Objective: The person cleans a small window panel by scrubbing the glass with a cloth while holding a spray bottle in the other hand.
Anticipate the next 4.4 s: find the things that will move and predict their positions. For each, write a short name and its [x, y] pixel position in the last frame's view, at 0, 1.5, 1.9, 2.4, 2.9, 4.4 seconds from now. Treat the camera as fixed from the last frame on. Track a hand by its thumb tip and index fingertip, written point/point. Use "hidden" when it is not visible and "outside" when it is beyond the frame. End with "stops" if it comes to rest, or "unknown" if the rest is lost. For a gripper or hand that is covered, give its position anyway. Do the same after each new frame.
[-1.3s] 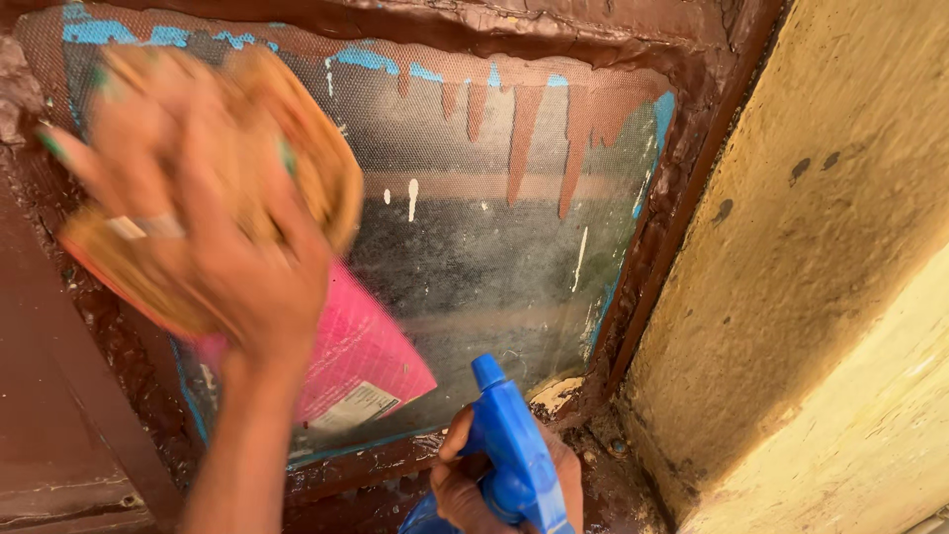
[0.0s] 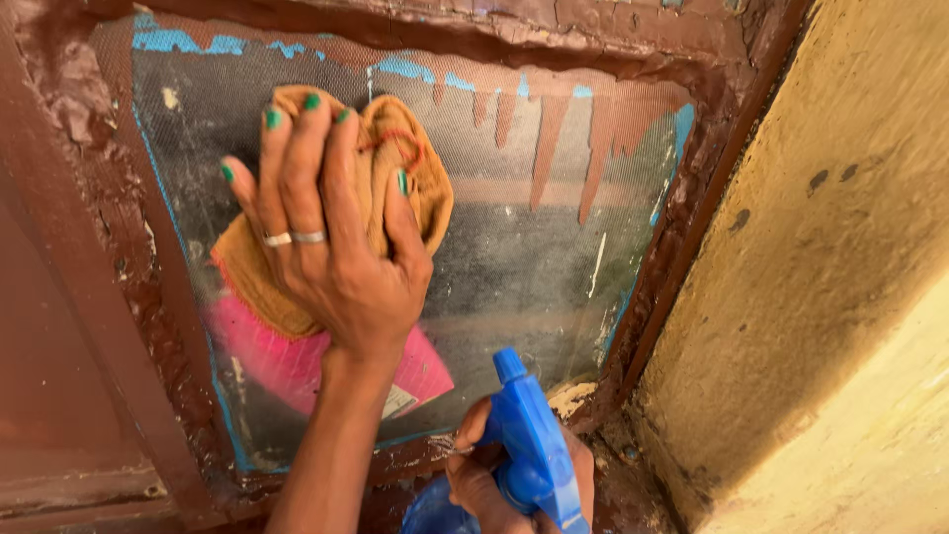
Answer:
orange cleaning cloth: [344, 205] [371, 329] [281, 204] [269, 160] [342, 321] [302, 180]
blue spray bottle: [516, 463] [571, 470] [565, 468] [560, 477] [563, 470] [545, 480]
left hand: [391, 176]/[344, 119] [414, 308]/[381, 267] [317, 179]/[254, 123] [293, 137]/[219, 75] [374, 289]/[324, 242] [359, 154]/[311, 95]
right hand: [460, 458]/[474, 430] [518, 485]/[531, 461] [509, 487]/[520, 453] [505, 493]/[515, 416] [507, 482]/[516, 451] [494, 494]/[510, 415]

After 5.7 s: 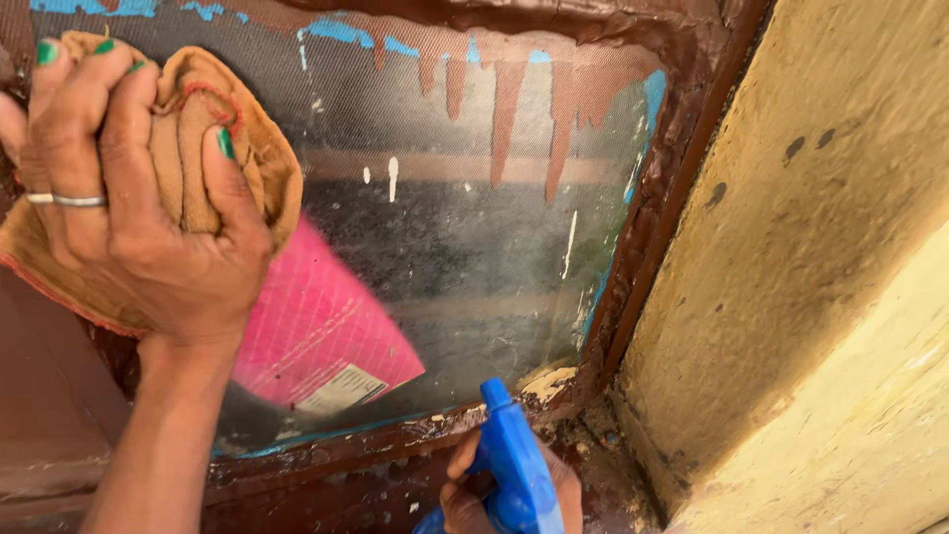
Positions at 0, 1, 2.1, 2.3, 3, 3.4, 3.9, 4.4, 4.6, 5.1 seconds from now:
orange cleaning cloth: [166, 178] [246, 292] [172, 146] [204, 229] [262, 308] [312, 186] [381, 235] [440, 292] [471, 174] [486, 253]
blue spray bottle: [509, 475] [500, 468] [477, 494] [483, 489] [464, 495] [492, 499] [575, 470] [596, 418] [601, 417] [610, 414]
left hand: [201, 157]/[152, 94] [293, 258]/[252, 210] [291, 140]/[260, 81] [289, 204]/[247, 156] [344, 277]/[318, 242] [406, 143]/[374, 101] [445, 225]/[434, 177] [501, 276]/[500, 242] [541, 167]/[533, 119] [540, 249]/[557, 217]
right hand: [458, 490]/[472, 411] [449, 467]/[460, 445] [422, 499]/[463, 388] [426, 491]/[461, 403] [406, 490]/[447, 390] [425, 496]/[442, 467] [513, 458]/[531, 419] [544, 425]/[563, 351] [544, 417]/[556, 391] [555, 413]/[565, 392]

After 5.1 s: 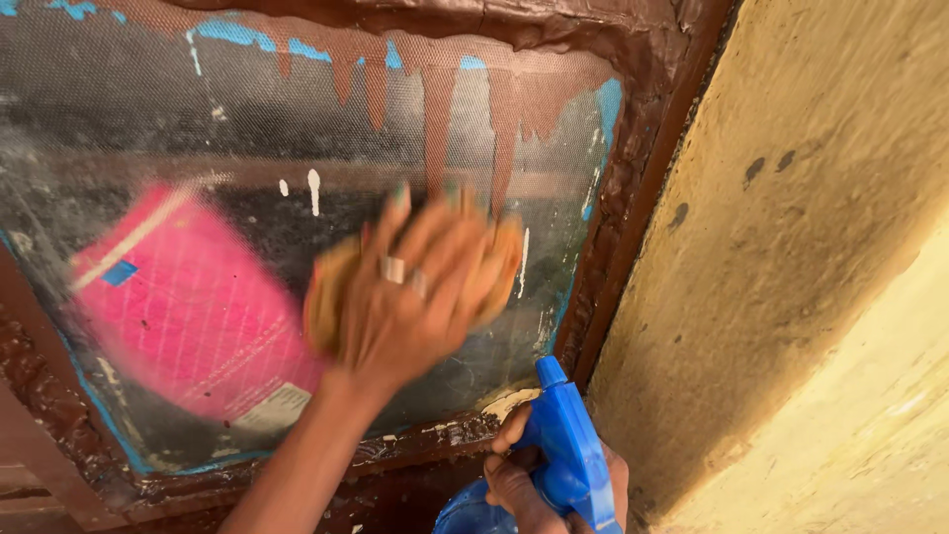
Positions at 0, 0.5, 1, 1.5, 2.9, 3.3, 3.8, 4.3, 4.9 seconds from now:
orange cleaning cloth: [415, 279] [457, 312] [484, 255] [504, 198] [440, 299] [337, 133] [348, 229] [451, 317] [335, 314]
blue spray bottle: [556, 463] [563, 467] [564, 465] [599, 461] [570, 464] [547, 470] [531, 473] [530, 487] [528, 482]
left hand: [480, 274]/[497, 239] [522, 325]/[536, 285] [565, 261]/[562, 210] [589, 200]/[574, 139] [521, 328]/[544, 288] [413, 142]/[416, 82] [438, 245]/[446, 215] [525, 337]/[543, 314] [396, 290]/[368, 260]
right hand: [494, 459]/[507, 434] [505, 466]/[515, 433] [510, 461]/[519, 434] [544, 461]/[551, 440] [517, 470]/[526, 438] [494, 471]/[500, 449] [472, 469]/[482, 441] [471, 480]/[480, 457] [475, 481]/[488, 450]

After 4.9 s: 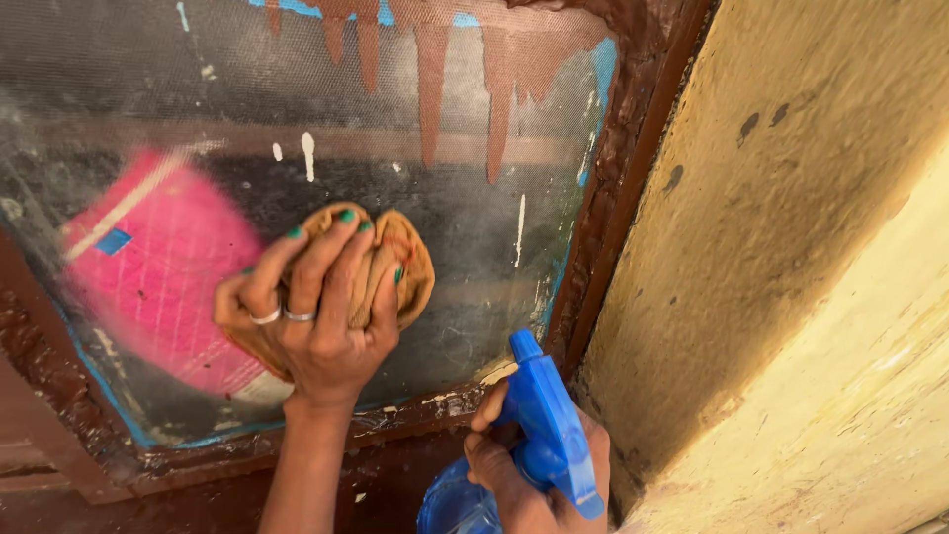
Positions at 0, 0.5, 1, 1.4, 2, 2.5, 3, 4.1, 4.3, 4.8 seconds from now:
orange cleaning cloth: [338, 285] [279, 257] [149, 184] [139, 244] [79, 206] [271, 280] [366, 294] [500, 261] [507, 280] [504, 284]
blue spray bottle: [526, 442] [481, 433] [429, 430] [368, 394] [320, 387] [430, 380] [514, 386] [590, 366] [599, 346] [592, 357]
left hand: [396, 261]/[369, 233] [323, 221]/[287, 198] [168, 164]/[110, 119] [165, 220]/[108, 185] [88, 179]/[31, 122] [305, 236]/[275, 205] [404, 252]/[383, 238] [553, 237]/[535, 212] [568, 274]/[553, 234] [563, 280]/[553, 240]
right hand: [476, 442]/[488, 413] [428, 435]/[438, 408] [380, 434]/[389, 401] [324, 408]/[330, 380] [270, 408]/[272, 371] [372, 382]/[386, 353] [461, 392]/[472, 369] [547, 369]/[553, 347] [556, 346]/[560, 321] [550, 356]/[557, 337]

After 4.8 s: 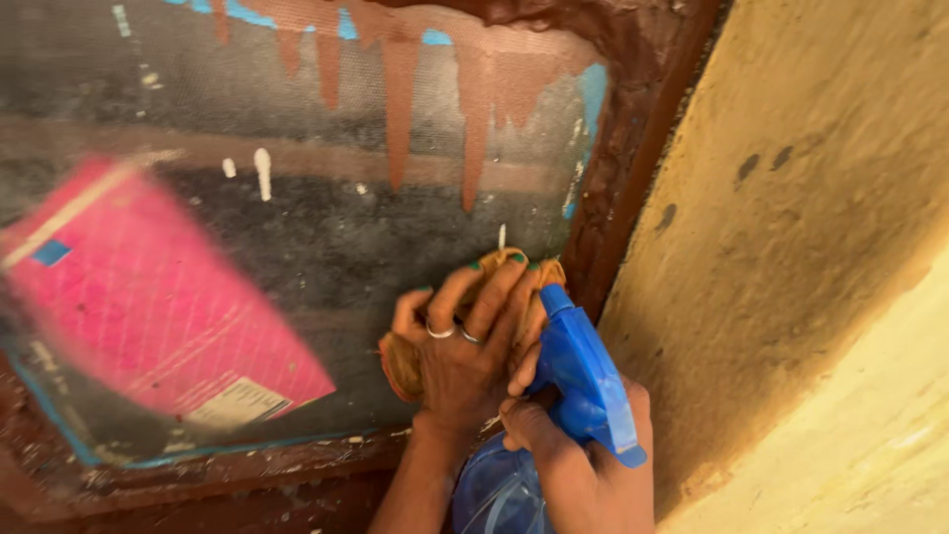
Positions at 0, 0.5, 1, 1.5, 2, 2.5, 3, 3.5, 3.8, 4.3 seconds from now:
orange cleaning cloth: [472, 319] [435, 240] [374, 210] [254, 194] [162, 224] [96, 311] [30, 348] outside outside outside
blue spray bottle: [558, 412] [538, 408] [502, 418] [461, 408] [365, 419] [294, 436] [198, 460] [131, 455] [129, 451] [70, 469]
left hand: [537, 319]/[528, 275] [494, 202]/[467, 159] [430, 165]/[398, 140] [300, 171]/[267, 135] [212, 181]/[162, 149] [145, 248]/[88, 230] [80, 288]/[27, 270] [4, 254]/outside outside outside
right hand: [512, 408]/[520, 387] [492, 406]/[497, 389] [450, 427]/[456, 399] [410, 411]/[419, 392] [307, 428]/[319, 401] [238, 440]/[247, 422] [147, 470]/[152, 434] [88, 460]/[83, 428] [71, 455]/[80, 419] [32, 491]/[18, 446]

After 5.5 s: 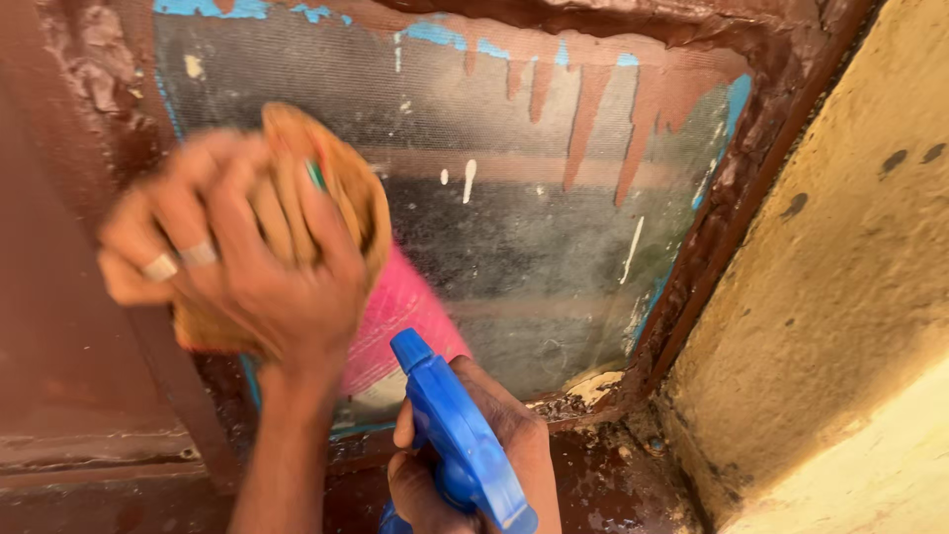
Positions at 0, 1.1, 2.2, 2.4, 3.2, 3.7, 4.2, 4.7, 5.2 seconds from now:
orange cleaning cloth: [285, 225] [417, 281] [530, 306] [536, 190] [567, 290] [584, 228] [607, 202] [632, 261] [618, 291]
blue spray bottle: [448, 445] [552, 416] [649, 418] [665, 425] [739, 421] [744, 415] [744, 412] [756, 409] [747, 413]
left hand: [302, 177]/[266, 165] [465, 238]/[438, 214] [580, 280]/[575, 250] [589, 163]/[571, 142] [622, 258]/[600, 234] [634, 192]/[612, 179] [661, 180]/[645, 159] [686, 253]/[707, 222] [681, 291]/[684, 264]
right hand: [427, 470]/[420, 450] [507, 425]/[521, 405] [597, 423]/[604, 389] [608, 434]/[625, 403] [678, 409]/[690, 383] [699, 412]/[709, 396] [694, 411]/[707, 397] [697, 399]/[710, 380] [692, 405]/[703, 385]

